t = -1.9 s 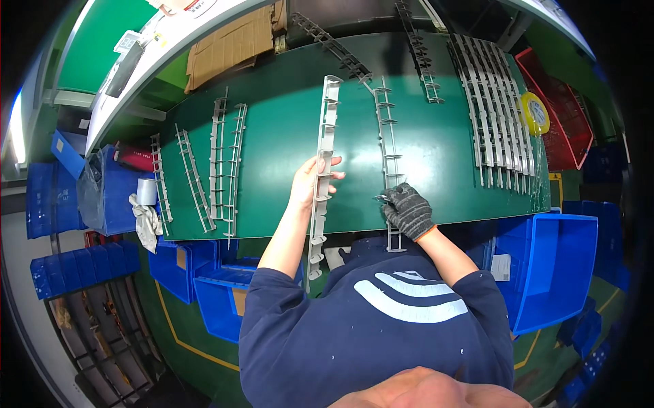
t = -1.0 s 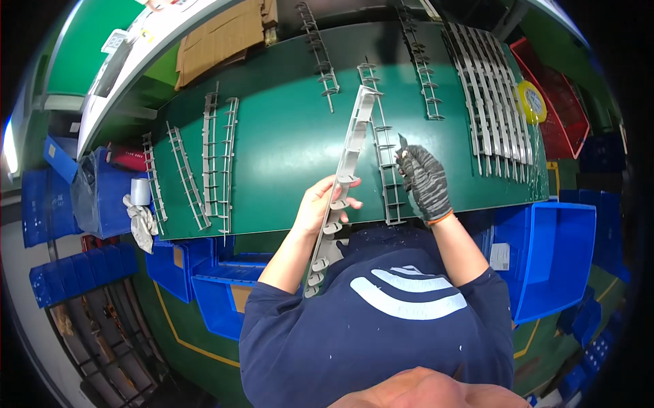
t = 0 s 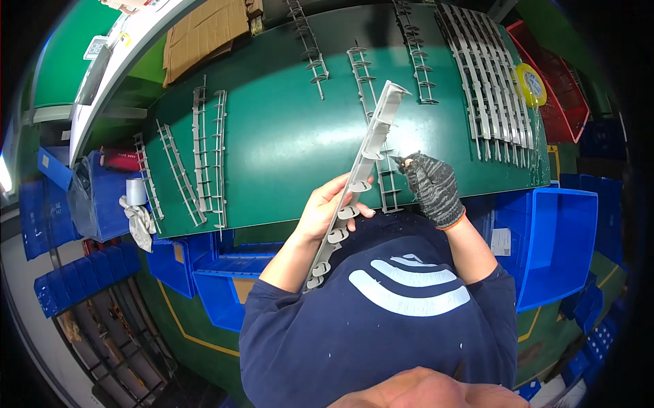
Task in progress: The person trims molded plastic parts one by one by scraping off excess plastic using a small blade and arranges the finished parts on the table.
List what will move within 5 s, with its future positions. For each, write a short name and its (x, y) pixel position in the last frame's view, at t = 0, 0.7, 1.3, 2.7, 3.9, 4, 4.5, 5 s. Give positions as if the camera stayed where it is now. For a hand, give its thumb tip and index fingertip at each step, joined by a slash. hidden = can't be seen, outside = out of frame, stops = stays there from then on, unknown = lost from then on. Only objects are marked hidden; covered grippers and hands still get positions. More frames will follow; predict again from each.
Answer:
gray ladder-shaped plastic part: (357, 181) (359, 180) (363, 174) (365, 181) (401, 176) (397, 172) (374, 161) (374, 162)
small trimming blade: (399, 161) (397, 171) (384, 165) (394, 155) (416, 150) (400, 166) (436, 152) (385, 180)
left hand: (350, 191)/(361, 172) (353, 192)/(358, 168) (356, 186)/(362, 161) (359, 193)/(366, 170) (366, 206)/(381, 190) (366, 206)/(380, 189) (371, 200)/(368, 196) (379, 199)/(370, 191)
right hand: (409, 169)/(405, 166) (398, 179)/(403, 173) (394, 169)/(401, 167) (408, 162)/(409, 161) (423, 162)/(417, 156) (413, 170)/(407, 164) (437, 158)/(429, 164) (399, 185)/(395, 179)

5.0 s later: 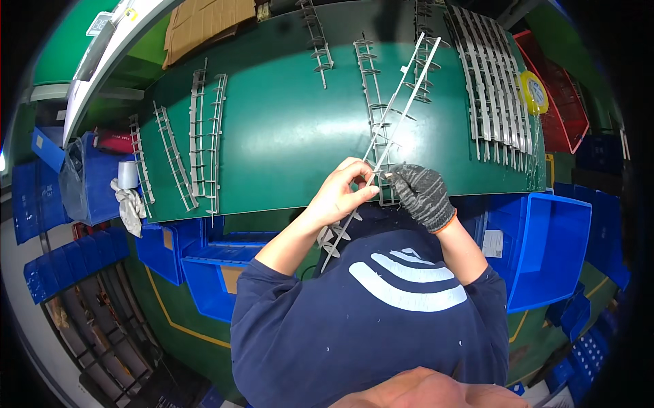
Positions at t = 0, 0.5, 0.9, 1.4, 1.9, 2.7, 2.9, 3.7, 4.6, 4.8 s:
gray ladder-shaped plastic part: (374, 155) (408, 142) (391, 119) (375, 121) (392, 127) (356, 123) (295, 122) hidden (263, 134) (263, 134)
gray ladder-shaped plastic part: (375, 114) (375, 114) (375, 114) (375, 114) (375, 114) (375, 114) (375, 120) (323, 123) (335, 208) (332, 211)
small trimming blade: (384, 174) (380, 169) (376, 165) hidden hidden (368, 165) (374, 148) (358, 190) (367, 167) (370, 169)
left hand: (377, 192)/(368, 184) (356, 183)/(353, 159) (349, 169)/(361, 177) (348, 167)/(348, 174) (366, 182)/(368, 168) (325, 165)/(341, 160) (287, 170)/(293, 161) (266, 80)/(275, 74) (358, 145)/(362, 160) (361, 148)/(363, 163)
right hand: (398, 180)/(394, 174) (415, 153)/(411, 150) (386, 173)/(381, 170) (403, 183)/(395, 198) (403, 135)/(398, 138) (381, 170)/(379, 168) (378, 155)/(384, 146) (371, 193)/(373, 181) (376, 180)/(378, 176) (379, 180)/(381, 178)

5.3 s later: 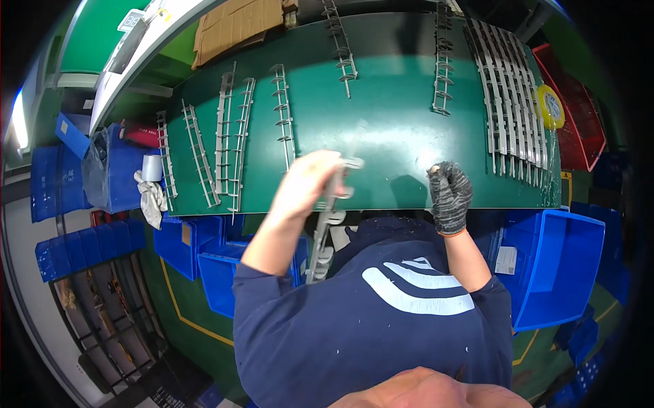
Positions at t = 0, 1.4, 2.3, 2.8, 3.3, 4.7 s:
gray ladder-shaped plastic part: (326, 219) (386, 179) (367, 182) (368, 188) (372, 188) (403, 127)
small trimming blade: (432, 166) hidden (393, 170) (403, 164) (395, 160) (405, 156)
left hand: (333, 155)/(340, 170) (298, 203)/(308, 200) (367, 152)/(385, 166) (371, 153)/(376, 171) (377, 160)/(378, 174) (352, 170)/(362, 184)
right hand: (431, 170)/(433, 176) (433, 146)/(427, 140) (404, 178)/(408, 173) (414, 175)/(408, 173) (407, 179)/(401, 167) (414, 170)/(409, 166)

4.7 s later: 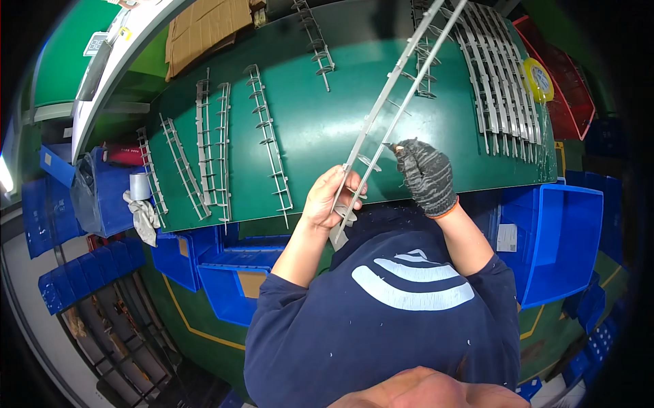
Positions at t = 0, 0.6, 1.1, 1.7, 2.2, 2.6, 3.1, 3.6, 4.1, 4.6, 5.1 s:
gray ladder-shaped plastic part: (269, 141) (269, 141) (269, 141) (269, 141) (269, 141) (269, 141) (279, 152) (280, 150) (393, 126) (420, 143) (419, 142)
gray ladder-shaped plastic part: (386, 117) (396, 108) (373, 109) (446, 118) (439, 123) (433, 106) (431, 116) (435, 121) (438, 129) (439, 146) (438, 145)
gray ladder-shaped plastic part: (423, 45) (423, 45) (423, 45) (425, 28) (358, 23) (351, 36) stops
small trimming blade: (391, 147) (383, 158) (402, 138) hidden hidden hidden hidden hidden hidden hidden hidden
left hand: (338, 168)/(350, 181) (355, 166)/(364, 174) (363, 164)/(361, 168) (428, 94)/(428, 81) (368, 71)/(358, 58) (291, 150)/(265, 140) (294, 179)/(286, 181) (286, 176)/(278, 162) (388, 132)/(389, 120) (410, 141)/(415, 135) (411, 142)/(414, 135)
right hand: (402, 160)/(397, 156) (395, 175)/(391, 167) (393, 157)/(394, 159) (458, 165)/(458, 144) (450, 158)/(446, 139) (447, 148)/(449, 130) (444, 159)/(447, 143) (444, 157)/(445, 144) (442, 157)/(438, 148) (441, 173)/(438, 162) (440, 173)/(437, 162)

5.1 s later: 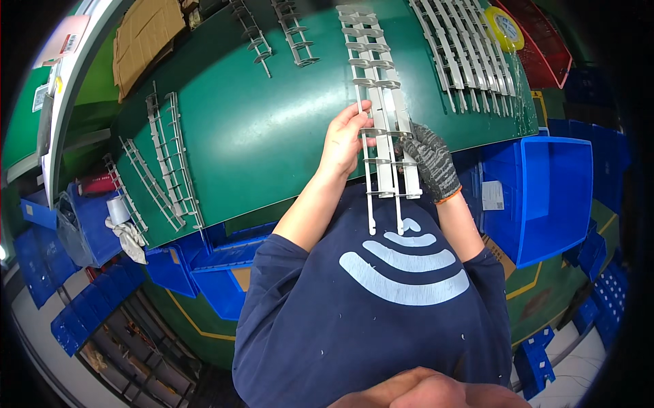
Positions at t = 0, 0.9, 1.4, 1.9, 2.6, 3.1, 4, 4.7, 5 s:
gray ladder-shaped plastic part: (374, 112) (375, 91) (376, 81) (378, 74) (389, 49) (411, 29) stops
gray ladder-shaped plastic part: (399, 110) (392, 87) (397, 71) (416, 49) (397, 47) (419, 28) stops
gray ladder-shaped plastic part: (253, 31) (253, 31) (253, 31) (253, 31) (253, 31) (253, 31) (270, 33) (306, 112) (296, 111)
gray ladder-shaped plastic part: (293, 26) (293, 26) (293, 26) (293, 26) (293, 26) (293, 26) (290, 14) (318, 88) (318, 88)
small trimming blade: hidden hidden hidden hidden hidden (400, 138) (371, 163) (384, 147) (381, 154)
left hand: (364, 113)/(369, 105) (376, 112)/(372, 101) (373, 85)/(365, 85) (371, 82)/(368, 84) (388, 54)/(370, 49) (371, 16)/(355, 5) (322, 45)/(306, 35) (318, 124)/(290, 112) (297, 114)/(288, 108)
right hand: (403, 141)/(399, 129) (397, 129)/(409, 111) (402, 123)/(412, 103) (420, 117)/(428, 99) (417, 120)/(428, 102) (407, 146)/(407, 137) (378, 172)/(378, 161) (384, 161)/(385, 162) (384, 162)/(382, 167)

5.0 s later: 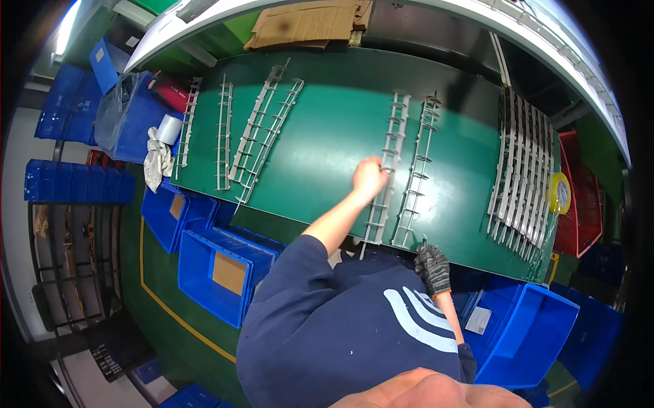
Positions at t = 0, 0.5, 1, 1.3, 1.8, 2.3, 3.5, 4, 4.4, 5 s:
gray ladder-shaped plastic part: (388, 170) (422, 226) (404, 219) (409, 225) (410, 222) (411, 223) (436, 224) (428, 213) (424, 206) (441, 216)
small trimming blade: (424, 242) (443, 226) (467, 205) (449, 207) (446, 223) (436, 214) (449, 210) (471, 213) (437, 208) hidden
left hand: (382, 173)/(378, 163) (387, 247)/(394, 239) (392, 222)/(400, 221) (392, 229)/(403, 228) (395, 228)/(406, 221) (398, 226)/(407, 222) (392, 242)/(406, 234) (400, 230)/(399, 232) (405, 238)/(402, 231) (409, 246)/(408, 237)
right hand: (423, 249)/(419, 252) (466, 198)/(460, 202) (461, 212)/(455, 209) (452, 219)/(448, 220) (449, 231)/(445, 230) (437, 227)/(441, 224) (450, 222)/(445, 215) (465, 219)/(456, 220) (441, 223)/(439, 221) (458, 213)/(452, 207)

